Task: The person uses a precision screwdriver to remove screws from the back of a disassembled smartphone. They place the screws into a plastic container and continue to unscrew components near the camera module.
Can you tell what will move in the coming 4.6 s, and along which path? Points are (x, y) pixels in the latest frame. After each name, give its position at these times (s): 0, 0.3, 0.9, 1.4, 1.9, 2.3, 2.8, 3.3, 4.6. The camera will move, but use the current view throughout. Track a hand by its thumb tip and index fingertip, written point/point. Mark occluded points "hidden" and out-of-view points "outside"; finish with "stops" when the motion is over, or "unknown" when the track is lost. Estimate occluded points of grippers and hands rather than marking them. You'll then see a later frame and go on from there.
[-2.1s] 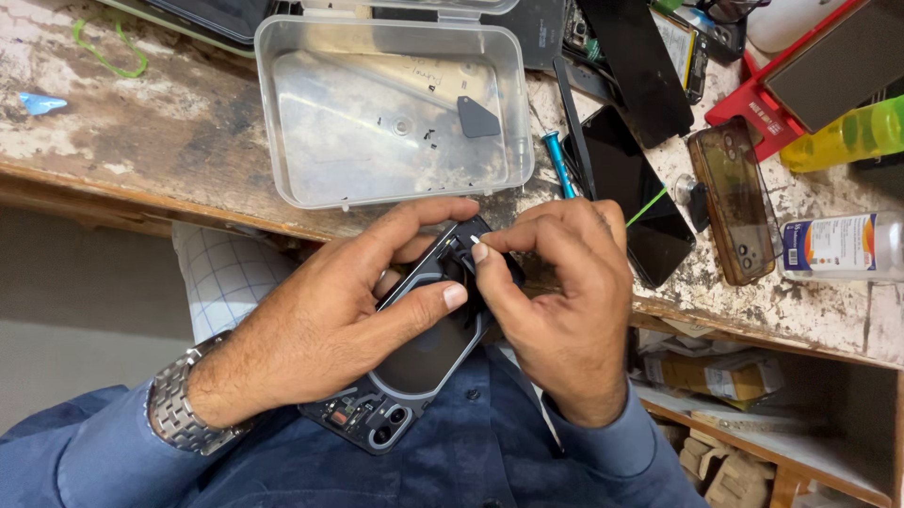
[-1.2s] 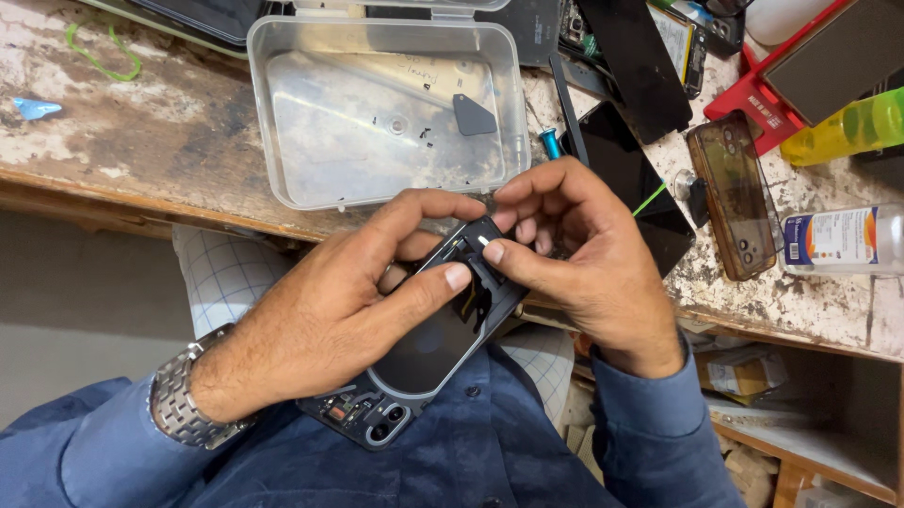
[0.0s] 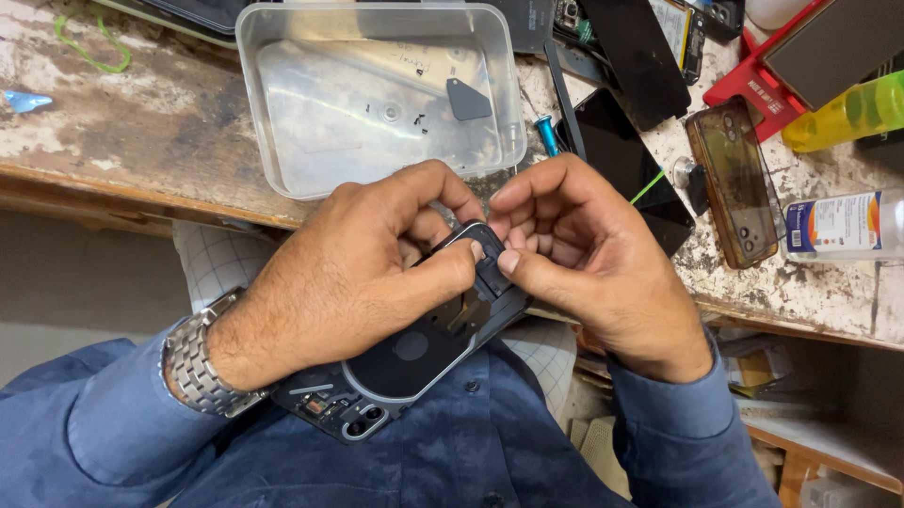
disassembled black smartphone: (405, 333) (405, 334) (400, 335) (397, 332) (437, 326) (424, 321) (415, 325) (363, 289) (270, 245)
blue precision screwdriver: (548, 138) (548, 138) (548, 138) (548, 138) (548, 138) (548, 138) (548, 138) (556, 132) (592, 70)
left hand: (471, 255)/(468, 232) (469, 257)/(463, 228) (465, 263)/(454, 231) (445, 225)/(451, 228) (424, 214)/(451, 185) (399, 221)/(434, 182) (420, 330)/(410, 163) (366, 280)/(319, 97) (276, 232)/(134, 8)
right hand: (505, 262)/(504, 205) (505, 261)/(506, 208) (505, 260)/(501, 213) (520, 255)/(524, 221) (526, 260)/(533, 221) (525, 249)/(516, 210) (520, 243)/(509, 208) (561, 170)/(585, 136) (592, 86)/(694, 20)

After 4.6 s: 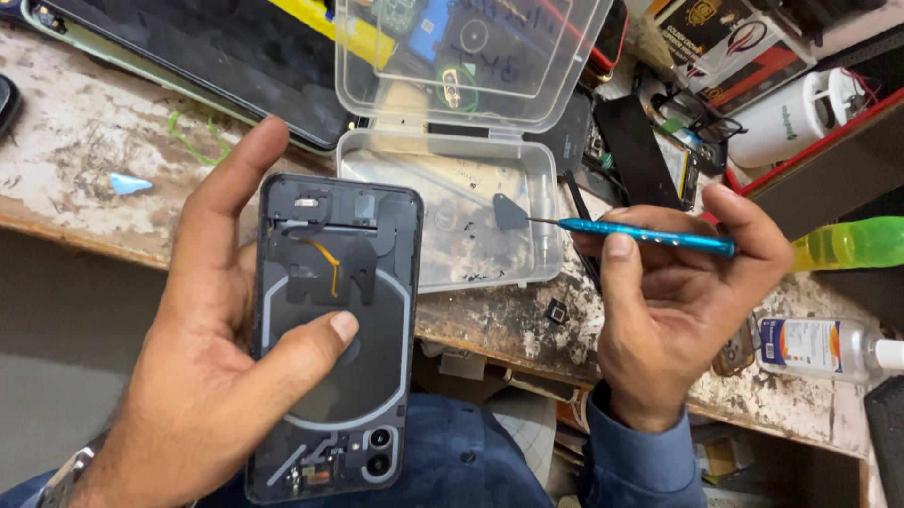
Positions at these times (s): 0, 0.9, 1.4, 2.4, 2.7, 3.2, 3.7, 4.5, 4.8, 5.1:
disassembled black smartphone: (336, 341) (308, 265) (283, 252) (329, 289) (342, 299) (309, 285) (260, 282) (247, 303) (259, 304) (264, 295)
blue precision screwdriver: (638, 234) (623, 243) (416, 254) (570, 227) (579, 228) (634, 197) (432, 243) (406, 260) (439, 224) (438, 231)
left hand: (340, 327)/(265, 123) (324, 266)/(250, 72) (290, 265)/(240, 76) (365, 291)/(367, 213) (385, 297)/(395, 257) (348, 291)/(360, 248) (294, 279)/(298, 237) (283, 285)/(302, 248) (289, 295)/(298, 255) (294, 286)/(302, 244)
right hand: (621, 229)/(712, 204) (634, 260)/(640, 257) (467, 292)/(514, 223) (585, 232)/(630, 185) (614, 225)/(622, 192) (693, 178)/(704, 133) (475, 265)/(396, 266) (431, 271)/(401, 255) (449, 244)/(411, 220) (416, 257)/(414, 236)

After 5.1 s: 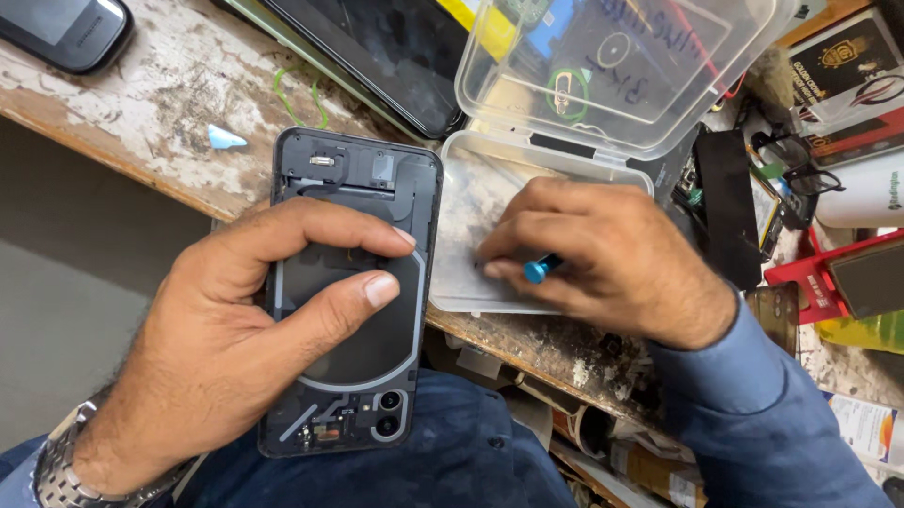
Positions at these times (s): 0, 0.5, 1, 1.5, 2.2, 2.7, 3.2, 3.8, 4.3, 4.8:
disassembled black smartphone: (350, 294) (346, 304) (380, 349) (429, 383) (433, 383) (428, 387) (429, 387) (436, 397) (448, 385) (445, 389)
blue precision screwdriver: (542, 267) (515, 266) (605, 244) (612, 334) (572, 358) (583, 334) (582, 311) (747, 287) (692, 377) (661, 368)
left hand: (382, 291)/(395, 249) (385, 290)/(407, 254) (412, 340)/(442, 321) (469, 391)/(486, 376) (475, 394)/(477, 389) (472, 398)/(479, 387) (470, 393)/(480, 386) (466, 390)/(478, 379) (478, 385)/(494, 371) (478, 388)/(491, 373)
right hand: (490, 277)/(494, 255) (507, 271)/(490, 243) (566, 228)/(572, 216) (562, 289)/(575, 277) (531, 317)/(533, 292) (520, 314)/(536, 291) (520, 314)/(542, 279) (806, 282)/(722, 279) (687, 374)/(773, 364) (659, 367)/(737, 360)

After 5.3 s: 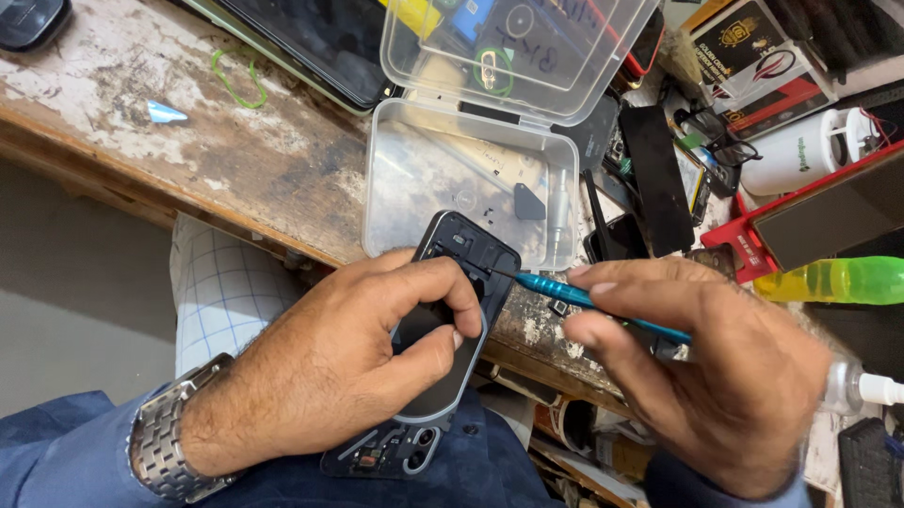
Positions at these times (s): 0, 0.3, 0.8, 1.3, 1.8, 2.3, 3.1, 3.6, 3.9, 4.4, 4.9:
disassembled black smartphone: (422, 347) (420, 347) (421, 352) (418, 346) (422, 346) (427, 345) (438, 346) (441, 359) (448, 365) (454, 366) (444, 365)
blue precision screwdriver: (600, 302) (587, 292) (539, 284) (526, 274) (539, 275) (544, 275) (657, 269) (620, 321) (610, 324) (604, 329) (600, 333)
left hand: (451, 344)/(464, 331) (446, 342)/(456, 327) (456, 346)/(467, 323) (460, 338)/(471, 315) (455, 342)/(466, 317) (457, 344)/(465, 313) (463, 345)/(468, 306) (474, 352)/(499, 237) (477, 360)/(511, 248) (471, 370)/(506, 227) (458, 368)/(499, 219)
right hand: (577, 321)/(621, 291) (584, 330)/(599, 283) (565, 330)/(571, 279) (571, 307)/(556, 260) (579, 314)/(558, 267) (587, 304)/(564, 261) (623, 257)/(706, 184) (558, 314)/(546, 273) (539, 324)/(534, 282) (530, 342)/(531, 294) (475, 368)/(509, 302)

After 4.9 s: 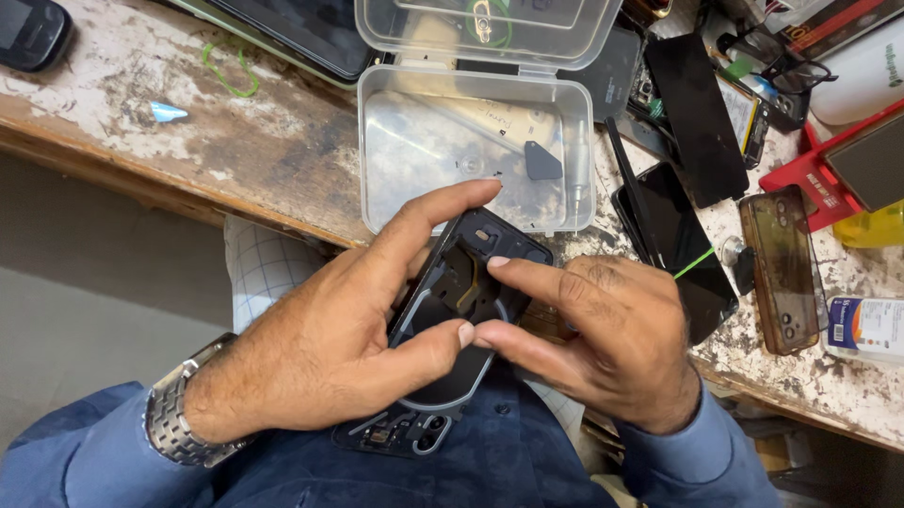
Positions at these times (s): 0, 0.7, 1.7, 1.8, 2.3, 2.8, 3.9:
disassembled black smartphone: (444, 333) (442, 338) (447, 332) (449, 333) (447, 332) (442, 340) (441, 314)
blue precision screwdriver: (611, 289) (604, 295) (597, 322) (597, 324) (607, 328) (614, 294) (626, 336)
left hand: (454, 335)/(487, 178) (473, 262)/(490, 210) (475, 261)/(479, 203) (478, 288)/(490, 186) (475, 263)/(505, 196) (479, 281)/(510, 209) (470, 273)/(506, 212)
right hand: (482, 335)/(508, 264) (537, 246)/(543, 242) (508, 290)/(539, 255) (513, 285)/(541, 250) (530, 291)/(547, 248) (540, 289)/(543, 267) (566, 311)/(575, 290)

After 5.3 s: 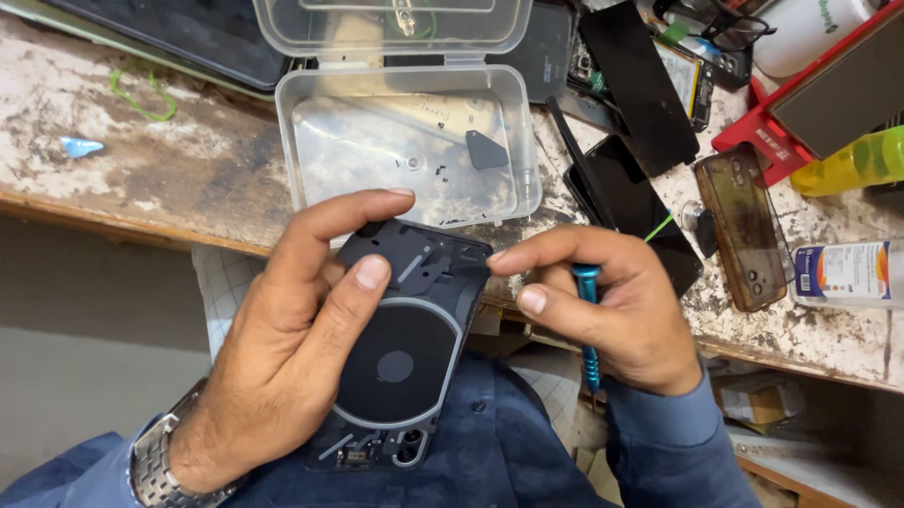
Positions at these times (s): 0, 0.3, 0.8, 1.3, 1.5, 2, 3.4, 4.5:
disassembled black smartphone: (397, 349) (399, 345) (398, 334) (363, 326) (350, 318) (323, 312) (330, 319) (351, 312)
blue precision screwdriver: (589, 339) (578, 333) (618, 299) (606, 174) (574, 158) (549, 124) (562, 212) (529, 238)
left hand: (380, 269)/(399, 199) (424, 316)/(453, 235) (419, 313)/(438, 265) (381, 316)/(393, 279) (367, 301)/(366, 257) (336, 284)/(326, 236) (344, 273)/(359, 223) (370, 326)/(414, 274)
right hand: (525, 298)/(502, 264) (518, 294)/(501, 267) (641, 213)/(599, 188) (623, 174)/(685, 148) (594, 155)/(653, 130) (514, 138)/(497, 97) (480, 213)/(490, 204) (448, 240)/(462, 231)

